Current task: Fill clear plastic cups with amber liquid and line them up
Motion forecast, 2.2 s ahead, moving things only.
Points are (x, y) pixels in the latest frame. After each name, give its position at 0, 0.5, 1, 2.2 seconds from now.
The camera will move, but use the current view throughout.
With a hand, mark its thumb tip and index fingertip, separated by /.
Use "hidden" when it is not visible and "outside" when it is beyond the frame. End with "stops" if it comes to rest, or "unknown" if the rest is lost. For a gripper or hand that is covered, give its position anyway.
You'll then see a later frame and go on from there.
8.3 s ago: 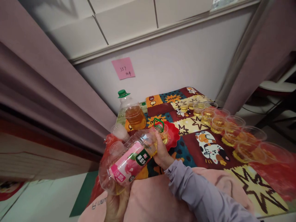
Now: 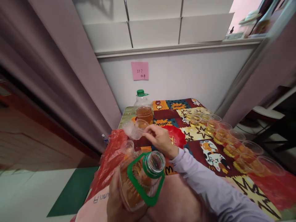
open plastic bottle with pink label and green handle: hidden (137, 175) (135, 170) (146, 158)
clear plastic cup: (138, 130) (170, 136) (171, 139) (171, 139)
right hand: (142, 133)/(144, 134) (171, 135)/(171, 137) (183, 132)/(185, 130) (155, 156)/(148, 138)

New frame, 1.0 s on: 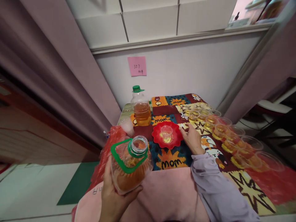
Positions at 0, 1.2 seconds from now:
open plastic bottle with pink label and green handle: (131, 165) (140, 154)
left hand: (138, 182)/(110, 158) (148, 171)/(121, 146)
right hand: (180, 128)/(183, 126) (145, 152)/(142, 134)

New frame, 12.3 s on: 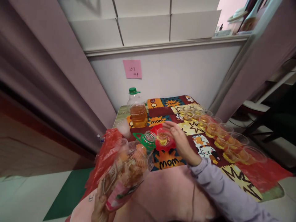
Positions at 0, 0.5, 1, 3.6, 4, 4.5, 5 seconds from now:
clear plastic cup: hidden hidden hidden (121, 146) (122, 144) (121, 140) (159, 135)
right hand: (170, 128)/(163, 124) (161, 139)/(159, 127) (160, 137)/(159, 127) (129, 150)/(121, 149) (120, 148)/(127, 150) (125, 140)/(128, 143) (161, 132)/(162, 134)

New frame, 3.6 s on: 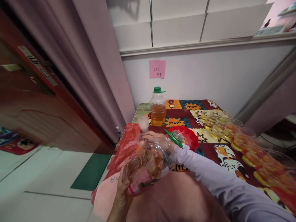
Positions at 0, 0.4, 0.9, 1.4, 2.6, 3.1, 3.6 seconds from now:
open plastic bottle with pink label and green handle: (148, 165) (148, 166) (148, 165) (148, 164) (147, 162) (150, 161) (153, 157)
clear plastic cup: (142, 138) (142, 136) (143, 133) (179, 135) (183, 135) stops
left hand: (127, 174)/(127, 163) (127, 175)/(126, 162) (128, 176)/(126, 163) (126, 172)/(126, 161) (123, 173)/(125, 161) (121, 165)/(129, 160) (127, 159)/(132, 153)
right hand: (148, 143)/(141, 141) (140, 140)/(145, 143) (146, 134)/(148, 137) (180, 132)/(181, 134) (184, 140)/(171, 130) (174, 148)/(164, 138) (176, 155)/(168, 132)

